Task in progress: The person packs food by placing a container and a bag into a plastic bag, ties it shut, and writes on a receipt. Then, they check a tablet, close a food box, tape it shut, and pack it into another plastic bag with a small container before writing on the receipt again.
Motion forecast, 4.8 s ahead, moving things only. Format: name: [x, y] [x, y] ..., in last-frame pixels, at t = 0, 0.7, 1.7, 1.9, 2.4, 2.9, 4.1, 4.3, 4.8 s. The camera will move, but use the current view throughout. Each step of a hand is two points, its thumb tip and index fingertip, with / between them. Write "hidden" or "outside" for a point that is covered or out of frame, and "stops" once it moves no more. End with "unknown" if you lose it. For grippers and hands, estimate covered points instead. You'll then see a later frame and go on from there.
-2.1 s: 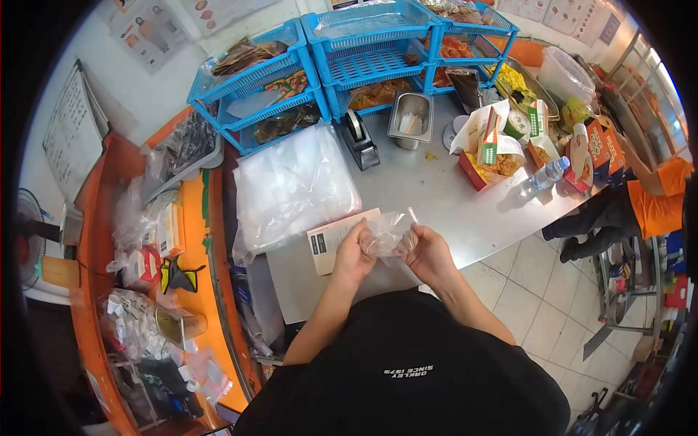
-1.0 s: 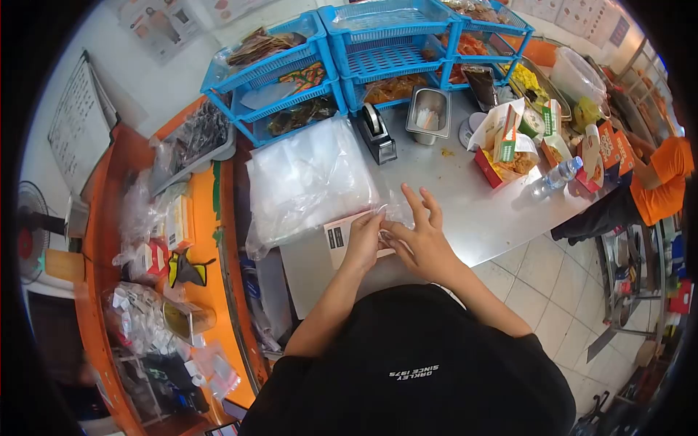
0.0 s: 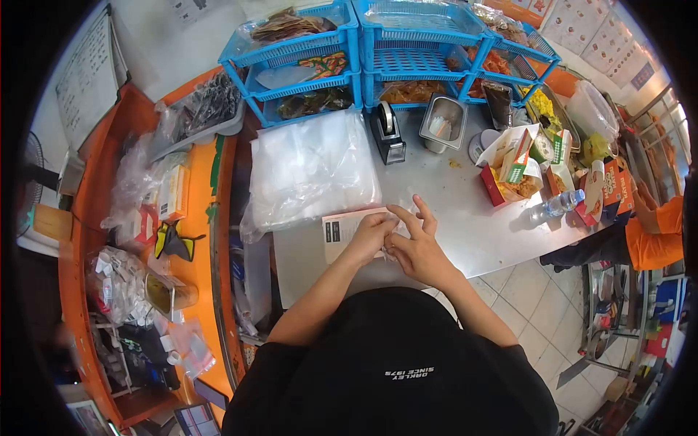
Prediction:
small clear plastic bag: [393, 231] [402, 220] [393, 239] [415, 238] [431, 247] [449, 241] [444, 241] [447, 244] [455, 243]
plastic cup with green contents: [542, 147] [542, 147] [542, 147] [542, 147] [542, 147] [542, 147] [542, 147] [542, 147] [556, 147]
left hand: [394, 211]/[396, 222] [371, 220]/[358, 226] [361, 231]/[371, 227] [394, 247]/[395, 237] [403, 241]/[412, 241] [422, 249]/[428, 247] [428, 243]/[431, 220] [430, 244]/[434, 222] [440, 245]/[442, 225]
right hand: [397, 248]/[394, 247] [439, 216]/[443, 213] [419, 249]/[423, 244] [438, 229]/[446, 226] [456, 239]/[455, 234] [467, 216]/[471, 205] [457, 246]/[462, 237] [541, 182]/[545, 173] [552, 154]/[570, 131]

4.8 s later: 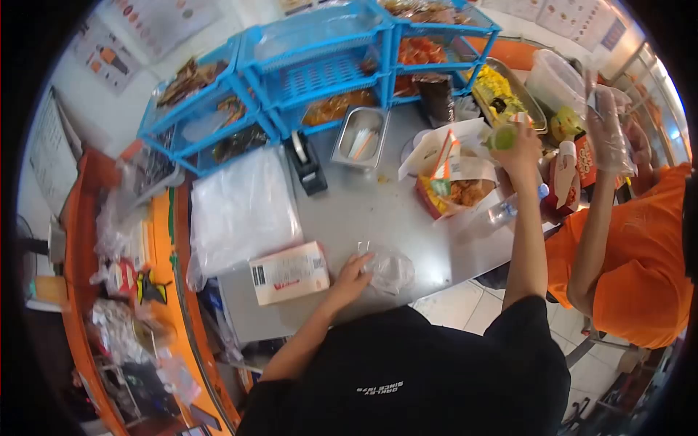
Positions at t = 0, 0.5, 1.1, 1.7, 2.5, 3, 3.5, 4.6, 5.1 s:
small clear plastic bag: [387, 269] [376, 282] [384, 273] [366, 311] [346, 319] [367, 297] [332, 323] [376, 277] [366, 287]
plastic cup with green contents: [503, 138] [380, 278] [381, 274] [360, 318] [328, 334] [360, 313] [321, 333] [375, 282] [365, 293]
left hand: [370, 274]/[370, 252] [372, 284]/[372, 256] [355, 255]/[354, 249] [352, 282]/[348, 276] [355, 309]/[360, 292] [352, 302]/[351, 293] [337, 309]/[337, 304] [373, 258]/[373, 258] [369, 273]/[365, 263]
right hand: [498, 149]/[519, 115] [385, 300]/[384, 252] [415, 286]/[412, 289] [425, 291]/[429, 292] [382, 288]/[384, 301] [459, 232]/[452, 235] [361, 329]/[356, 296] [387, 259]/[390, 267] [379, 268]/[373, 261]

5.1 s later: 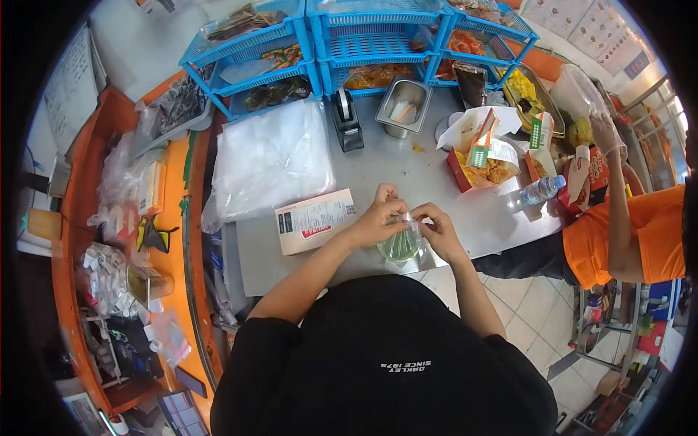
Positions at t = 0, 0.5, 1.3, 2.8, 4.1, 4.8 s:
small clear plastic bag: [401, 240] [396, 253] [392, 261] [420, 250] [376, 202] [376, 202]
plastic cup with green contents: [399, 245] [393, 259] [390, 265] hidden [375, 204] [375, 204]
large clear plastic bag: hidden hidden hidden hidden [268, 170] [180, 187]
left hand: [407, 225]/[404, 215] [396, 226]/[397, 220] [398, 241]/[405, 237] [410, 259]/[414, 249] [232, 234]/[230, 228] [193, 229]/[141, 202]
right hand: [415, 223]/[411, 214] [411, 235]/[409, 228] [411, 246]/[411, 240] [405, 243]/[409, 262] [271, 165]/[281, 154] [182, 133]/[193, 121]

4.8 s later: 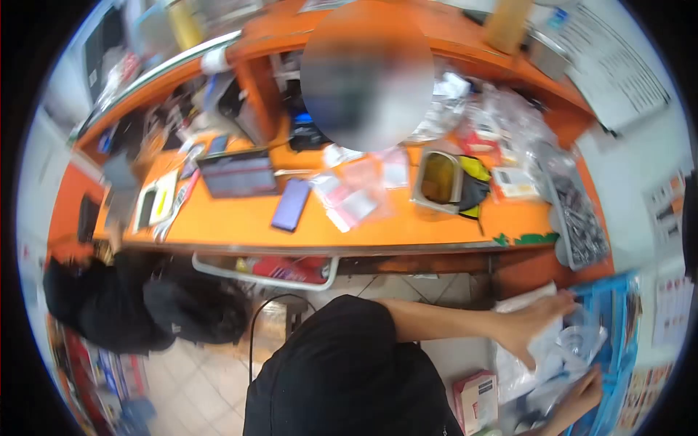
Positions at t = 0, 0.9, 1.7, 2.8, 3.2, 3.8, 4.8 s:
closed red and cream food box with receipt: [477, 401] [477, 401] [477, 401] [477, 401] [477, 401] [479, 404] [524, 382]
large clear plastic bag: [562, 354] [414, 345] [399, 368] [435, 421] outside [485, 367] [458, 367]
left hand: [528, 362]/[567, 306] [377, 313]/[381, 310] [401, 375]/[394, 365] [456, 354]/[458, 355] [432, 377]/[427, 369] [487, 346]/[488, 344] [450, 335]/[467, 332]
right hand: [593, 371]/[593, 367] [479, 381]/[471, 363] [428, 356]/[410, 347] outside outside [485, 399]/[504, 400] [506, 409]/[552, 385]

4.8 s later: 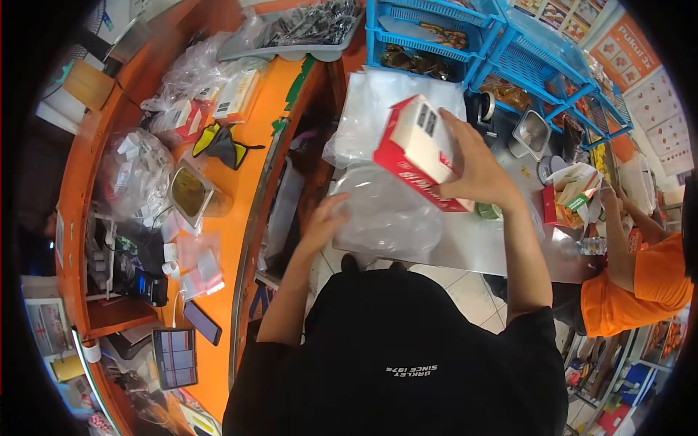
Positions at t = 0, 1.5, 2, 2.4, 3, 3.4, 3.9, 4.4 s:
small clear plastic bag: [490, 209] [490, 209] [490, 209] [506, 204] [478, 213] [468, 237] [474, 197] [478, 211]
plastic cup with green contents: [490, 210] [490, 210] [490, 210] [504, 204] [474, 216] [467, 239] [473, 198] [478, 213]
closed red and cream food box with receipt: [425, 150] [418, 224] [424, 219] stops
large clear plastic bag: [387, 216] [447, 230] [447, 251] [435, 227] [422, 226] [433, 229] [447, 203] [441, 199]
left hand: [344, 217]/[347, 197] [404, 223]/[404, 198] [449, 264]/[459, 259] [459, 230]/[460, 219] [448, 207]/[472, 188] [463, 215]/[496, 199] [474, 172]/[508, 152] [263, 37]/[264, 31]
right hand: [443, 190]/[443, 114] [515, 231]/[527, 220] [493, 241]/[492, 235] [501, 209]/[532, 192] [484, 217]/[491, 204] [464, 222]/[478, 203] [464, 207]/[472, 188] [592, 147]/[586, 139]

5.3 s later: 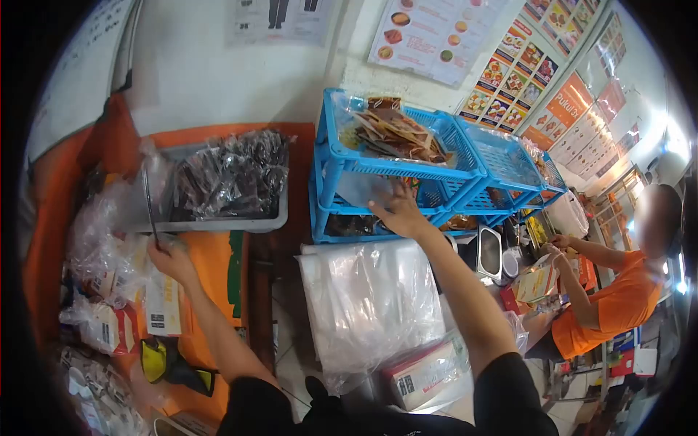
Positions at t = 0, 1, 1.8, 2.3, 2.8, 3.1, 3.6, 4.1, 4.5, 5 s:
large clear plastic bag: [438, 371] [438, 371] [438, 371] [438, 371] [451, 369] [441, 360] [445, 361] [486, 393] [450, 377] [433, 397]
wrapped black straw: [149, 207] [358, 193] [367, 270] [543, 322] [469, 354] [413, 354] [419, 351] [447, 365] hidden hidden
small translucent plastic packet: [358, 190] [366, 201] [404, 274] [482, 346] [437, 376] [438, 377] [455, 383] [457, 392] hidden hidden
left hand: [163, 236]/[156, 233] [366, 211]/[363, 207] [407, 295]/[412, 291] [488, 351]/[490, 334] [445, 379]/[446, 361] [456, 389]/[434, 356] [468, 390]/[465, 363] [466, 398]/[468, 374] outside unknown
right hand: [373, 203]/[378, 187] [379, 197]/[378, 193] [419, 295]/[417, 269] [522, 332]/[520, 329] [459, 360]/[454, 362] [436, 347]/[425, 346] [428, 344]/[423, 341] [466, 359]/[457, 355] [415, 335]/[415, 317] unknown

